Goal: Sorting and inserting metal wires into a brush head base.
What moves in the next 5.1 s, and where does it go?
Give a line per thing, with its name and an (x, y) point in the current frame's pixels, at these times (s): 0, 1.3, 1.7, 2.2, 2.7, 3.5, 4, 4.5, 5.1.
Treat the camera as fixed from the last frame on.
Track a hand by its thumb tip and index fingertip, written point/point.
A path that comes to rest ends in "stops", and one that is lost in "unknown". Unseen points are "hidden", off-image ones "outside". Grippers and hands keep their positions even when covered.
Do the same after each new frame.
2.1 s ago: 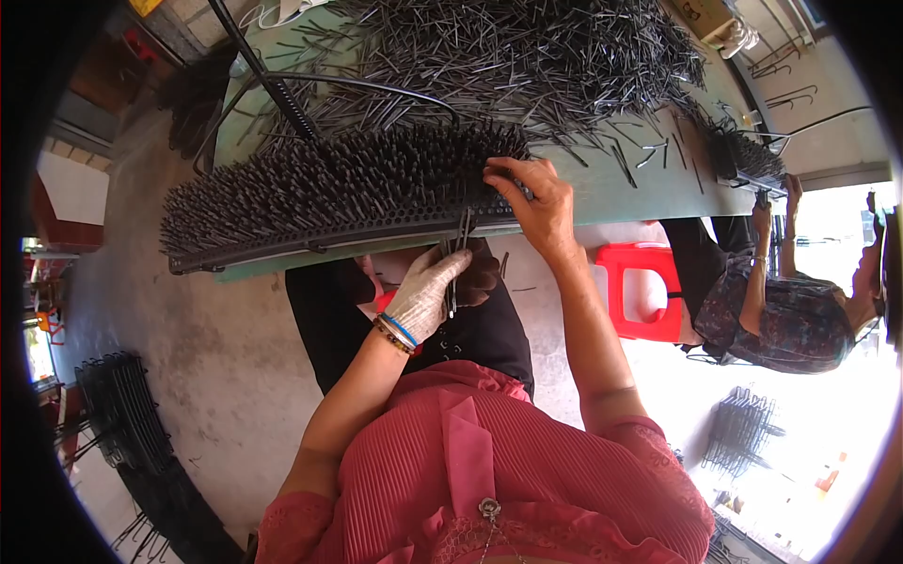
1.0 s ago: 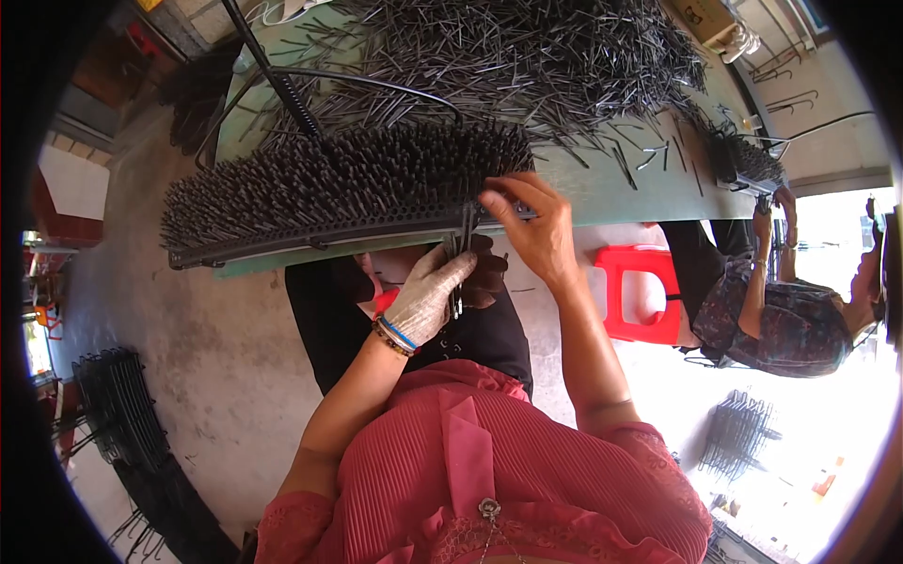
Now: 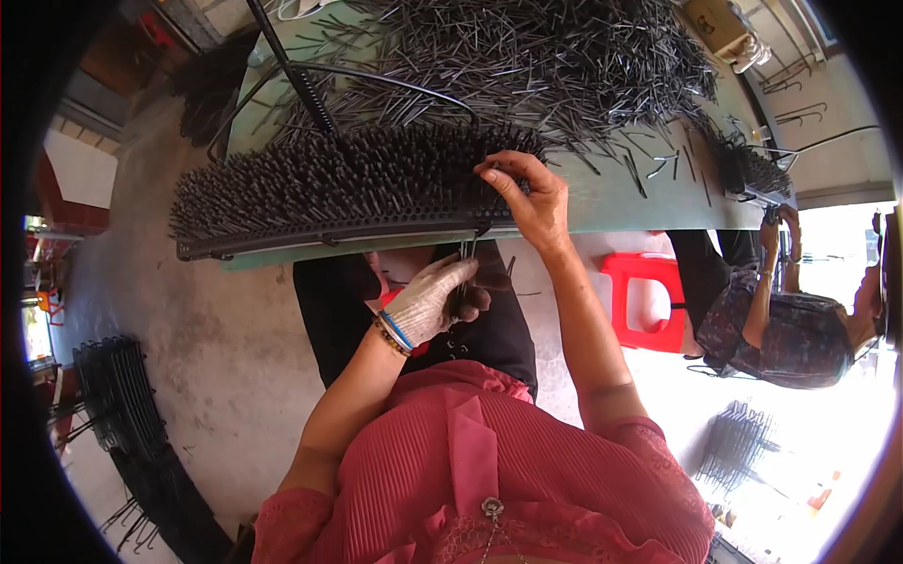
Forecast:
small bunch of dark metal wires: (464, 268) (447, 258) hidden hidden hidden hidden hidden hidden hidden
left hand: (471, 266)/(486, 264) (453, 268)/(472, 260) (438, 279)/(455, 268) (418, 278)/(429, 260) (417, 280)/(428, 265) (418, 280)/(429, 265) (418, 282)/(429, 267) (418, 277)/(427, 261) (416, 264)/(428, 251)
right hand: (488, 174)/(491, 160) (470, 208)/(475, 190) (441, 250)/(441, 244) (441, 187)/(446, 175) (441, 187)/(446, 178) (409, 210)/(410, 194) (430, 195)/(432, 163) (424, 202)/(417, 172) (413, 207)/(408, 178)

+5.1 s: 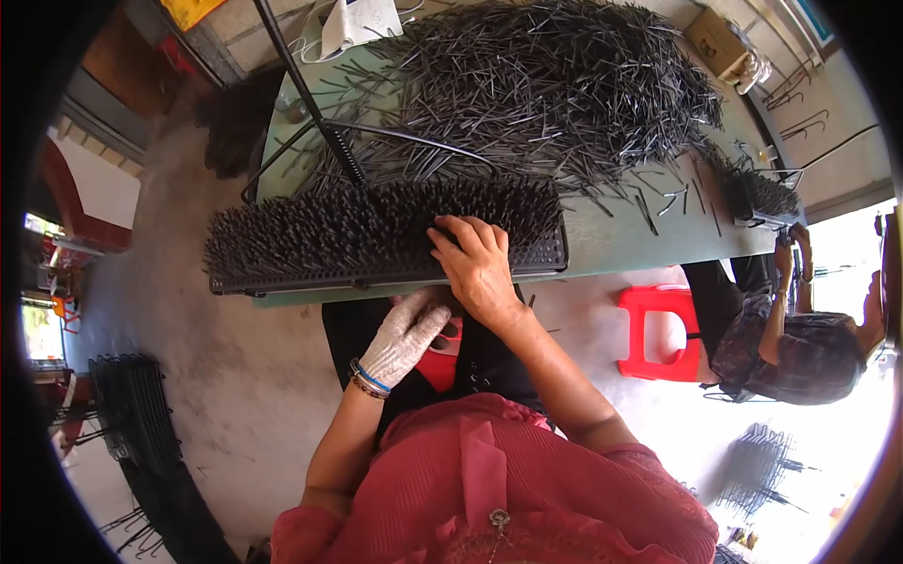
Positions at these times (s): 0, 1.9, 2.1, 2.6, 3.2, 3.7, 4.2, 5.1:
large bunch of dark metal wires: hidden hidden hidden hidden (519, 106) (568, 98) (565, 114) (551, 153)
left hand: (443, 309)/(454, 297) (489, 143)/(498, 89) (484, 157)/(471, 99) (474, 144)/(472, 108) (529, 80)/(532, 85) (588, 105)/(581, 95) (571, 111)/(574, 111) (575, 144)/(580, 141)
right hand: (439, 257)/(434, 230) (583, 231)/(588, 223) (584, 230)/(587, 222) (581, 227)/(585, 219) (581, 228)/(586, 220) (609, 160)/(585, 149) (602, 114)/(579, 108) (614, 99)/(607, 111)

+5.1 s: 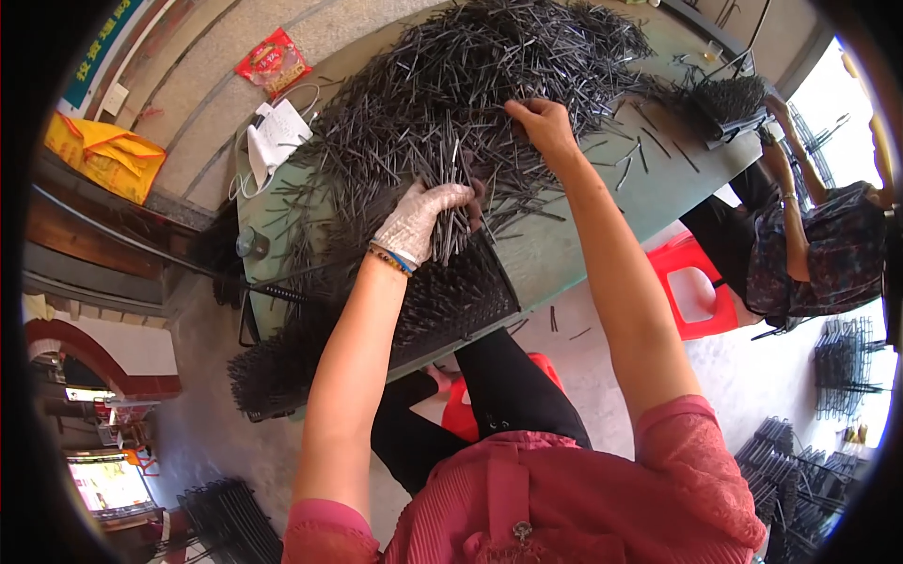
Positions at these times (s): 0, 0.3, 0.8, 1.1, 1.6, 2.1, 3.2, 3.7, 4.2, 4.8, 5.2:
large bunch of dark metal wires: (450, 209) (464, 273) (481, 381) (467, 377) (462, 399) (464, 400) (471, 403) (469, 403) (470, 402) (457, 404) (457, 405)
left hand: (465, 189)/(477, 177) (486, 282)/(492, 239) (495, 406)/(505, 382) (483, 386)/(489, 351) (479, 403)/(487, 372) (477, 397)/(486, 377) (485, 403)/(496, 384) (485, 402)/(494, 381) (485, 404)/(493, 381) (470, 402)/(479, 382) (473, 414)/(483, 389)
right hand: (505, 103)/(508, 117) (497, 157)/(468, 180) (509, 307)/(502, 312) (485, 286)/(479, 283) (470, 278)/(467, 262) (467, 294)/(459, 280) (459, 310)/(449, 294) (462, 299)/(456, 285) (467, 295)/(462, 283) (459, 333)/(465, 322) (452, 346)/(454, 348)

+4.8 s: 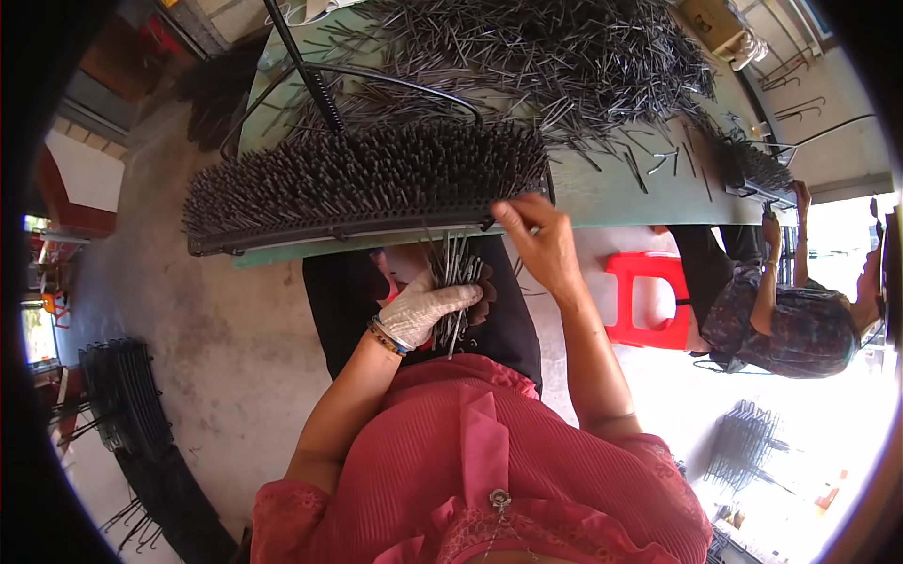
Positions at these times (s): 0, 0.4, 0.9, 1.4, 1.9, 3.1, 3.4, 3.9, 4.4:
large bunch of dark metal wires: (454, 289) (455, 290) (443, 285) (438, 288) (434, 286) (428, 289) (435, 296) (436, 288) (430, 288)
left hand: (474, 290)/(484, 275) (475, 303)/(485, 283) (457, 294)/(466, 265) (457, 304)/(460, 277) (451, 302)/(458, 273) (443, 317)/(454, 270) (448, 334)/(458, 306) (455, 296)/(461, 269) (450, 296)/(456, 274)
right hand: (496, 211)/(499, 206) (479, 222)/(471, 230) (460, 171)/(457, 157) (445, 192)/(441, 170) (448, 187)/(451, 169) (442, 216)/(446, 204) (437, 252)/(435, 256) (495, 171)/(497, 170) (463, 186)/(467, 174)

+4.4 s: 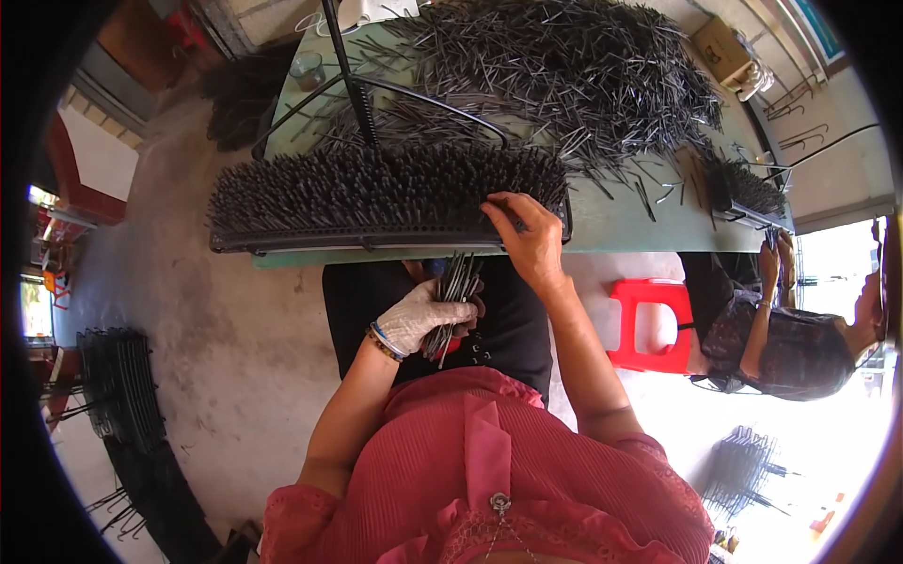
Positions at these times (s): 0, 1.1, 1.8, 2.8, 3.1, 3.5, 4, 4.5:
large bunch of dark metal wires: (453, 302) (448, 293) (432, 252) (457, 285) (453, 284) (457, 289) stops
left hand: (472, 309)/(477, 289) (464, 293)/(473, 286) (471, 261)/(461, 232) (474, 287)/(478, 277) (472, 284)/(475, 271) (474, 293)/(476, 278) (478, 298)/(483, 288) (480, 291)/(485, 282)
right hand: (491, 207)/(496, 196) (493, 211)/(489, 190) (504, 252)/(456, 236) (502, 248)/(499, 238) (531, 207)/(528, 196) (516, 200)/(516, 186) (509, 207)/(510, 190) (506, 229)/(511, 218)

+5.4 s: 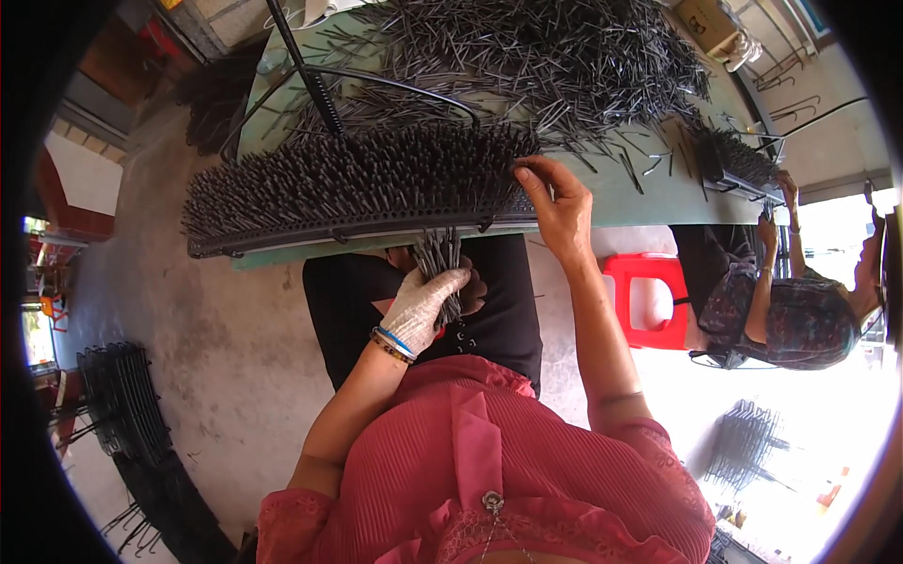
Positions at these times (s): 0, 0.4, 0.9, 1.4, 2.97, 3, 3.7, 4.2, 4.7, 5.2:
large bunch of dark metal wires: (442, 274) (442, 275) (447, 279) (447, 279) (452, 281) (452, 281) (457, 284) (458, 286) (460, 285) (462, 272)
left hand: (461, 273)/(466, 266) (463, 274)/(465, 267) (465, 280)/(472, 273) (465, 279)/(471, 273) (470, 283)/(475, 276) (470, 283)/(475, 276) (473, 286)/(480, 280) (476, 288)/(482, 283) (477, 289)/(485, 282) (481, 274)/(490, 269)
right hand: (519, 174)/(521, 163) (514, 182)/(514, 171) (512, 184)/(511, 174) (505, 194)/(503, 183) (518, 179)/(517, 172) (517, 180)/(516, 173) (497, 202)/(495, 187) (501, 200)/(502, 183) (504, 193)/(508, 179) (490, 234)/(492, 229)

